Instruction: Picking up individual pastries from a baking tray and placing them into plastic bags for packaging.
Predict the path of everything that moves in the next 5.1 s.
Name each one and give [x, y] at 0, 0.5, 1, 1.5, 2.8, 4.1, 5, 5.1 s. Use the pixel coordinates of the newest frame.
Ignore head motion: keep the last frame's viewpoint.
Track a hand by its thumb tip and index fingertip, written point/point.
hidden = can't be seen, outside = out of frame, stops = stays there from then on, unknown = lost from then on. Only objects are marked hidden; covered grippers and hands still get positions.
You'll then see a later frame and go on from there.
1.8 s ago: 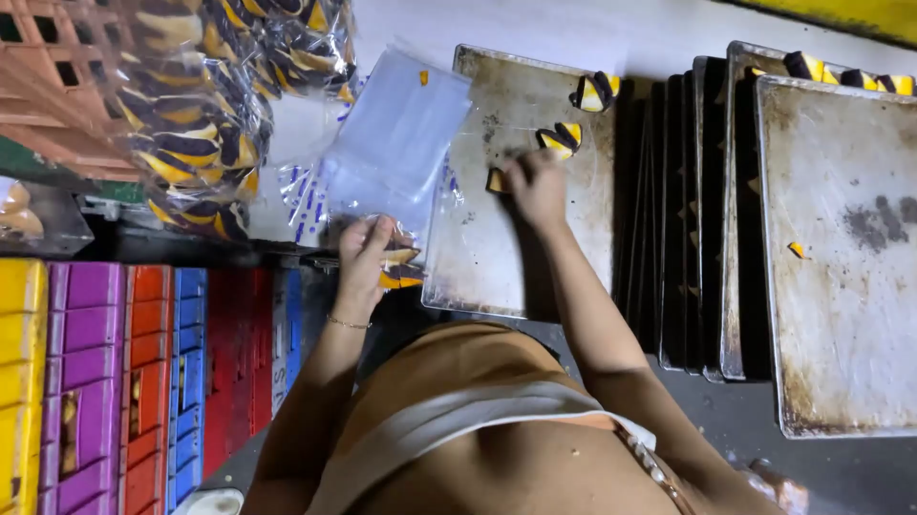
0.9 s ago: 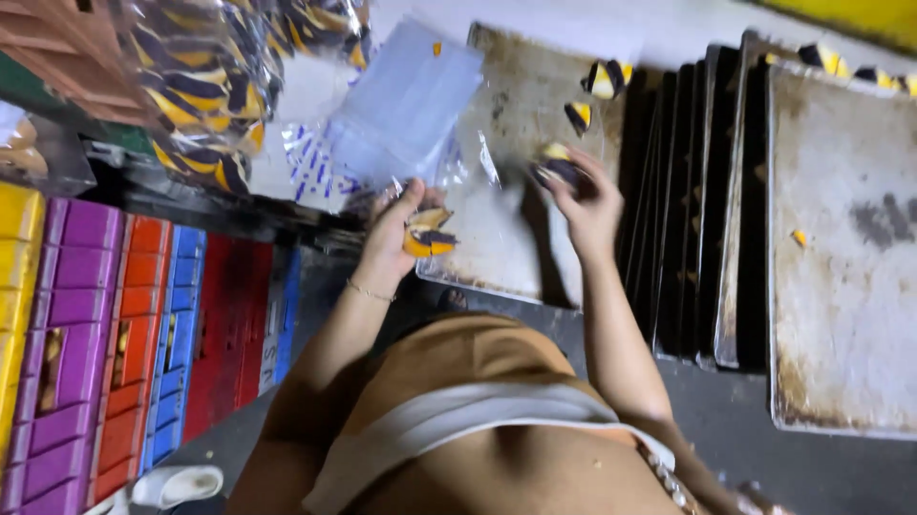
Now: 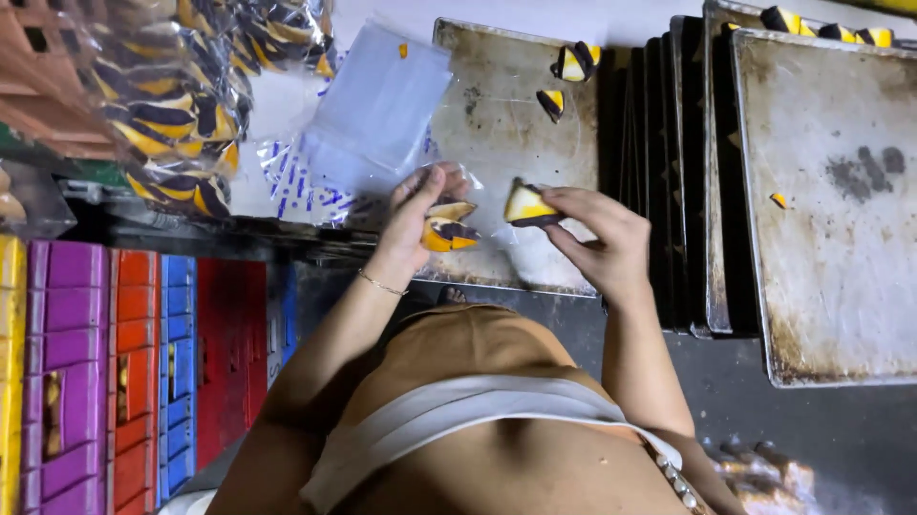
clear plastic pastry bag: [450, 219] [474, 213] [481, 201] [494, 212] [354, 193] [370, 223] [422, 197] [445, 197]
yellow and purple pastry: [530, 212] [492, 192] [482, 160] [498, 172] [327, 169] [343, 200] [391, 179] [422, 177]
yellow and purple pastry: [527, 200] [492, 187] [479, 152] [493, 163] [320, 162] [337, 197] [383, 177] [416, 175]
yellow and purple pastry: [550, 103] [550, 103] [550, 103] [550, 103] [492, 115] [485, 88] [504, 147] [474, 182]
yellow and purple pastry: [569, 64] [569, 64] [569, 64] [569, 64] [569, 64] [539, 90] [501, 129] [468, 166]
left hand: [440, 167]/[451, 165] [499, 159]/[500, 171] [511, 191]/[513, 175] [516, 172]/[516, 189] [349, 164]/[358, 174] [359, 200]/[371, 204] [427, 167]/[423, 159] [454, 178]/[440, 165]
right hand: [532, 225]/[542, 200] [503, 191]/[498, 189] [508, 185]/[520, 157] [513, 219]/[508, 225] [493, 141]/[485, 120] [529, 93]/[540, 75] [507, 136]/[515, 125] [486, 174]/[485, 155]

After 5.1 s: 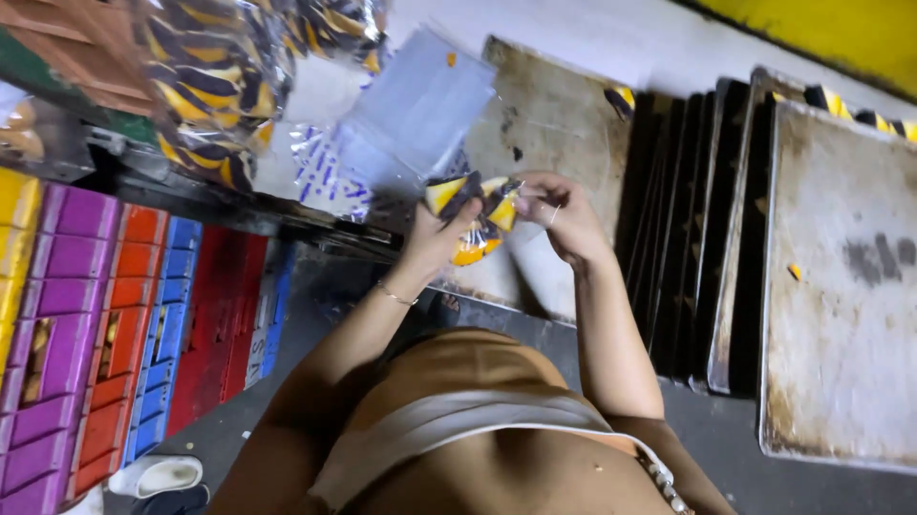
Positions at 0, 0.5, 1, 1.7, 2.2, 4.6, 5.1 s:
clear plastic pastry bag: [470, 217] [444, 181] [344, 44] outside outside hidden hidden
empty metal baking tray: [533, 183] [533, 183] [533, 183] [533, 183] [533, 183] [555, 216] [572, 208]
yellow and purple pastry: [451, 195] [426, 164] hidden hidden hidden hidden hidden
yellow and purple pastry: [446, 192] [420, 162] hidden hidden hidden hidden hidden
yellow and purple pastry: [620, 100] [620, 100] [620, 100] [620, 100] [594, 43] stops
left hand: [483, 202]/[470, 186] [468, 162]/[455, 151] [335, 77]/[309, 74] [329, 28]/[309, 1] outside unknown
right hand: [514, 204]/[516, 184] [475, 202]/[464, 172] [380, 10]/[377, 18] outside [573, 47]/[634, 30] [525, 305]/[527, 323] [572, 302]/[576, 332]

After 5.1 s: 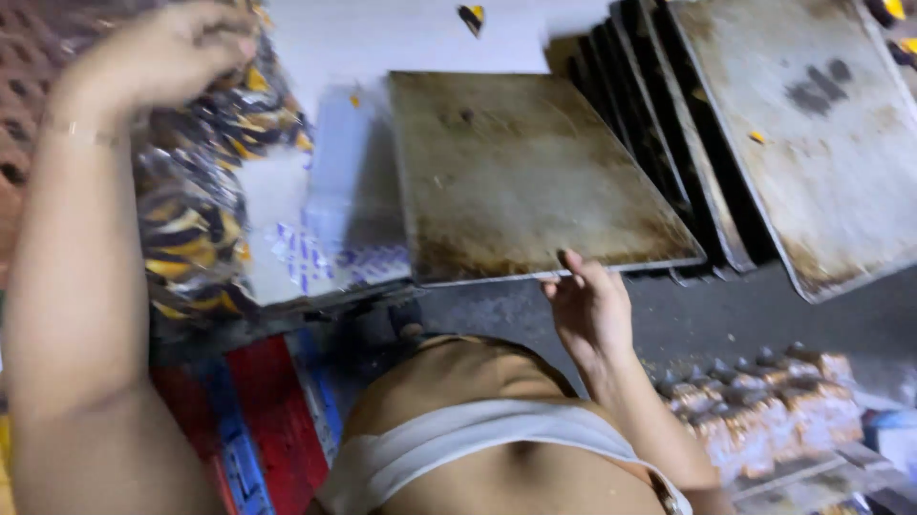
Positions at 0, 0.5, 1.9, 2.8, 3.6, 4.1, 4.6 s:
empty metal baking tray: [527, 175] [775, 258] outside [728, 242] hidden hidden hidden
empty metal baking tray with dark spots: [810, 129] [810, 129] outside [727, 242] hidden hidden hidden
stack of empty clear plastic bags: [355, 179] [355, 179] [355, 179] [355, 179] [380, 166] [452, 129] [458, 150]
left hand: [253, 48]/[250, 41] [645, 217]/[650, 216] [796, 445]/[789, 424] [597, 335]/[580, 325] [363, 166]/[298, 169] [447, 151]/[417, 151] [408, 162]/[389, 162]
right hand: [569, 257]/[585, 281] [847, 355]/[850, 345] outside [717, 249]/[711, 253] [640, 289]/[645, 275] [602, 326]/[597, 329] [504, 66]/[520, 57]

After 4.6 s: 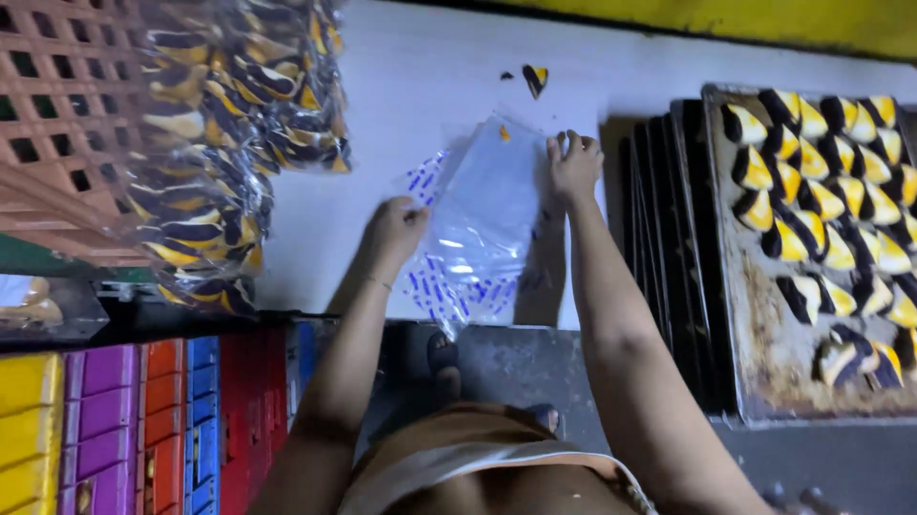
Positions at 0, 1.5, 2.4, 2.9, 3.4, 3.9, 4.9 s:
stack of empty clear plastic bags: [484, 207] [456, 241] stops
stack of baking trays with pastries: [810, 257] [762, 261] [675, 228] [705, 305] stops
clear plastic pastry bag: hidden [564, 401] [489, 396] [532, 461] [567, 478] [528, 464] [585, 401]
yellow and purple pastry: [800, 296] [800, 296] [800, 296] [800, 296] [800, 296] [619, 282] [616, 300]
yellow and purple pastry: [874, 295] [874, 295] [874, 295] [874, 295] [874, 295] [874, 295] [628, 319]
left hand: [429, 211]/[412, 205] [614, 378]/[605, 376] [520, 366]/[520, 349] [564, 446]/[558, 439] [549, 455]/[524, 458] [488, 440]/[516, 425] [561, 380]/[591, 359]
right hand: [549, 140]/[568, 134] [786, 409]/[780, 407] [675, 382]/[672, 385] [537, 443]/[550, 417] [637, 440]/[634, 458] [629, 310]/[632, 296] [646, 360]/[653, 337]

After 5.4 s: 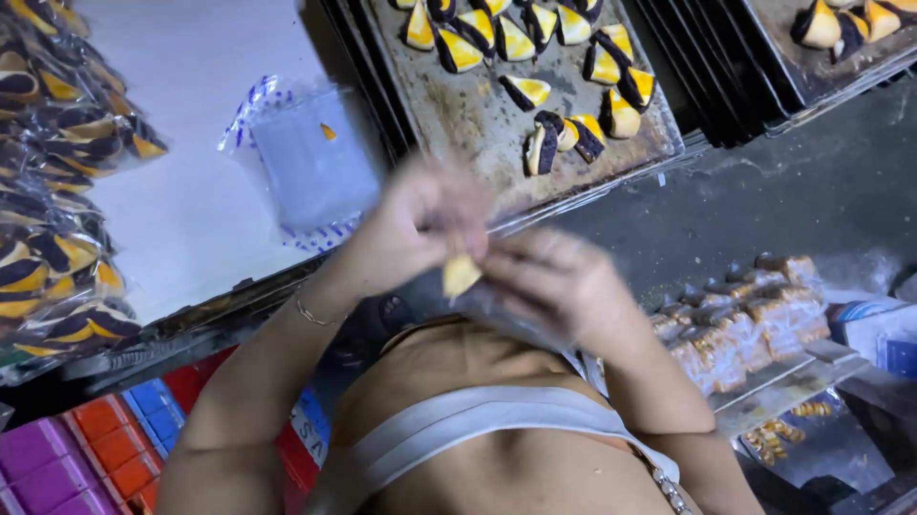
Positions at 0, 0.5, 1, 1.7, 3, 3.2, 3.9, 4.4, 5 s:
clear plastic pastry bag: [473, 272] [463, 277] [409, 313] [369, 251] [389, 289] [395, 307] [414, 306] [417, 270] [256, 261]
yellow and purple pastry: [460, 273] [470, 312] [420, 367] [362, 296] [413, 320] [428, 341] [445, 343] [435, 318] [266, 286]
yellow and purple pastry: [526, 92] [526, 92] [477, 170] [470, 165] [347, 279] [356, 307] [373, 312] [368, 274] [185, 276]
yellow and purple pastry: [464, 276] [471, 308] hidden hidden hidden hidden hidden hidden hidden
yellow and purple pastry: [587, 136] [587, 136] [587, 136] [587, 136] [505, 132] [507, 159] [510, 166] [481, 200] hidden
yellow and purple pastry: [514, 40] [514, 40] [514, 40] [514, 40] [514, 40] [514, 40] [500, 143] [469, 168] hidden
left hand: [485, 231]/[484, 222] [469, 248]/[465, 247] [383, 317]/[401, 326] [333, 237]/[344, 241] [365, 276]/[380, 270] [373, 301]/[387, 292] [388, 305]/[405, 293] [389, 259]/[396, 245] [223, 238]/[245, 226]
right hand: [485, 290]/[481, 263] [506, 317]/[508, 303] [484, 185]/[495, 172] [490, 177]/[475, 152] [508, 119]/[496, 95] [496, 152]/[495, 150] [495, 148]/[480, 140] [508, 188]/[482, 153] [282, 282]/[241, 224]

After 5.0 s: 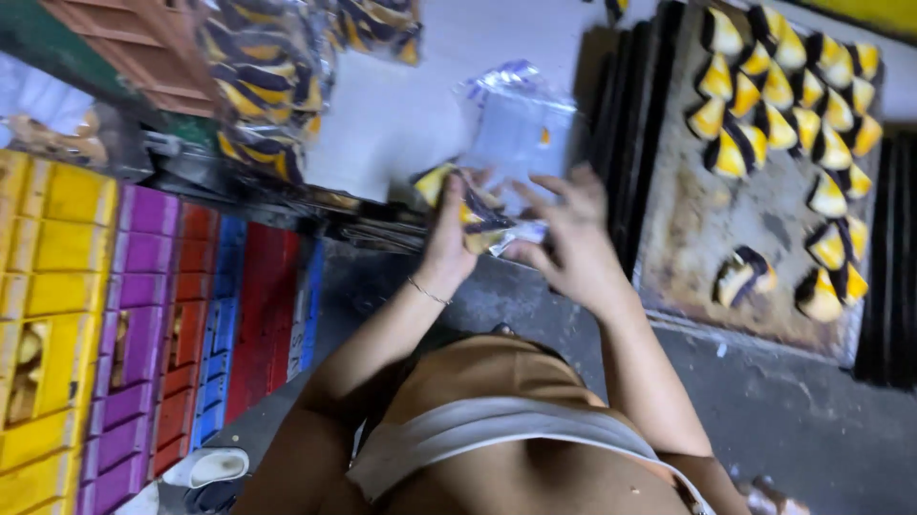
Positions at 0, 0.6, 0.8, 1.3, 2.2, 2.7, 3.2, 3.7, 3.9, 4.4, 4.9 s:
clear plastic pastry bag: [473, 207] [382, 27] [386, 35] [383, 46] stops
clear plastic pastry bag: hidden hidden hidden [520, 161] [586, 331] [607, 349] [591, 316] [640, 290] [677, 304] [801, 352] [660, 323]
yellow and purple pastry: [734, 282] [734, 282] [734, 282] [734, 282] [750, 273] [694, 270] [699, 274] [702, 268] [711, 288] [739, 347] [616, 336]
yellow and purple pastry: [758, 270] [758, 270] [758, 270] [758, 270] [758, 270] [758, 270] [747, 260] [715, 261] [723, 282] [749, 344] [616, 342]
left hand: [457, 171]/[471, 172] [383, 70]/[367, 68] [382, 62]/[375, 58] [523, 165]/[533, 164] [576, 313]/[606, 314] [579, 335]/[611, 337] [570, 304]/[602, 311] [633, 267]/[654, 276] [769, 310]/[781, 315] [825, 287]/[807, 290] [674, 321]/[672, 311]
right hand: [506, 243]/[516, 180] [403, 31]/[398, 24] [436, 41]/[446, 8] [529, 185]/[555, 141] [749, 282]/[778, 262] [692, 288]/[709, 275] [745, 275]/[781, 249] [719, 285]/[756, 252] [727, 306]/[754, 273] [770, 373]/[791, 350] [844, 304]/[879, 295]

